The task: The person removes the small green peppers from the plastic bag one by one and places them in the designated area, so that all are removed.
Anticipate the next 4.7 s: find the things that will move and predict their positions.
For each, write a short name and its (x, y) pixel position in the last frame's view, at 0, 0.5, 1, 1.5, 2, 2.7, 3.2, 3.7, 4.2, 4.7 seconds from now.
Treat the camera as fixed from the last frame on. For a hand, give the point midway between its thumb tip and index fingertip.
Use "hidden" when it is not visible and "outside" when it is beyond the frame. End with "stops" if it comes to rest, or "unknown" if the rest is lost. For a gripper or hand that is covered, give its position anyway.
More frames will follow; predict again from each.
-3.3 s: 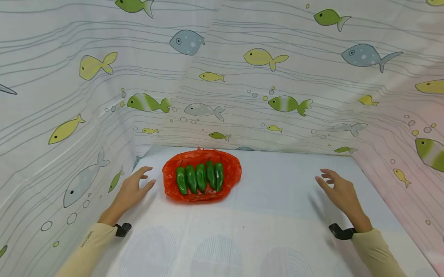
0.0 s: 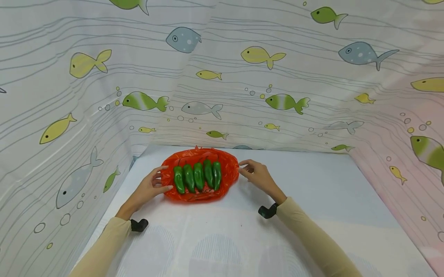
small green pepper: (217, 175) (217, 175) (217, 175) (217, 175) (217, 177) (216, 178) (218, 178) (219, 180) (222, 177) (229, 175)
right hand: (235, 168) (224, 166) (216, 166) (212, 165) (213, 164) (211, 168) (211, 166) (211, 167) (215, 164) (222, 162)

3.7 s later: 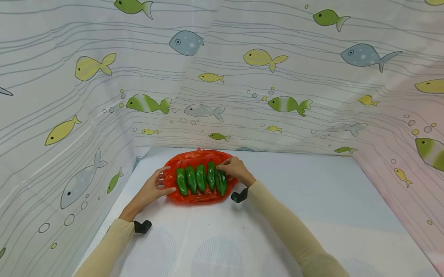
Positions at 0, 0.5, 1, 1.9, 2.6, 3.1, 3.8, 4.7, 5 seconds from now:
small green pepper: (221, 182) (224, 179) (231, 177) (244, 178) (255, 178) (263, 180) (267, 182) (270, 182) (271, 181)
right hand: (214, 169) (217, 166) (224, 163) (238, 163) (250, 164) (259, 166) (264, 168) (267, 168) (268, 167)

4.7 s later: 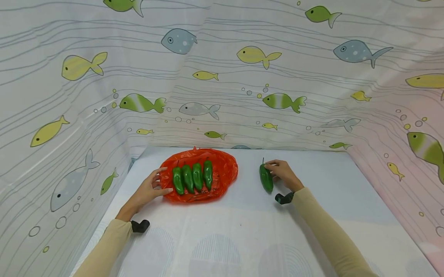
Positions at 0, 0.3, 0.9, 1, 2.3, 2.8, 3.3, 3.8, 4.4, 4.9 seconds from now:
right hand: (263, 165) (264, 164) (259, 160) (257, 159) (226, 162) (214, 165) (207, 166) (205, 166) (203, 164) (202, 168)

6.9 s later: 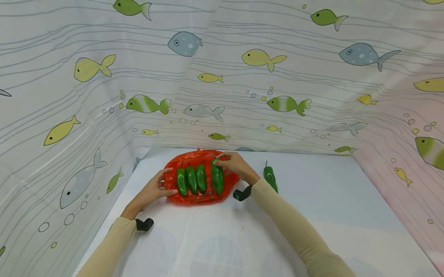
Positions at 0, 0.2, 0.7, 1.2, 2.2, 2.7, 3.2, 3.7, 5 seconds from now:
small green pepper: (218, 177) (220, 175) (229, 174) (239, 172) (259, 172) (270, 175) (281, 176) (285, 179) (283, 181)
right hand: (210, 162) (213, 161) (223, 159) (233, 157) (255, 157) (267, 160) (278, 161) (281, 165) (281, 167)

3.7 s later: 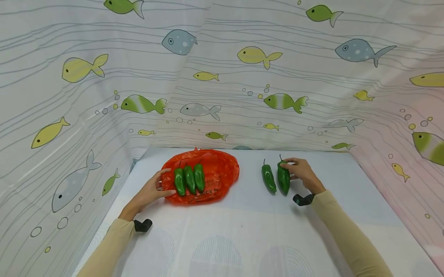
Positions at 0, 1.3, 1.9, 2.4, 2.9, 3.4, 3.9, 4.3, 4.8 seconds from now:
right hand: (279, 163) (279, 165) (273, 158) (260, 159) (247, 160) (233, 164) (220, 166) (211, 167) (203, 170)

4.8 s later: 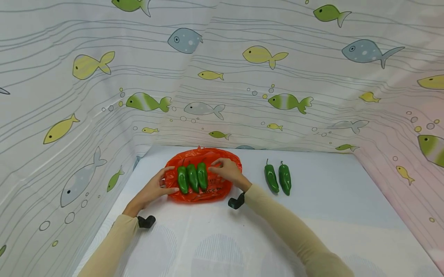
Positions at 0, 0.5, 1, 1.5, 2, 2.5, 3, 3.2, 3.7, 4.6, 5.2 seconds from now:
small green pepper: (203, 176) (203, 176) (203, 176) (202, 177) (202, 177) (204, 179) (205, 181) (204, 179) (204, 178) (214, 176) (221, 174)
right hand: (206, 168) (201, 171) (200, 169) (198, 167) (198, 169) (198, 171) (199, 170) (199, 166) (199, 165) (206, 162) (213, 160)

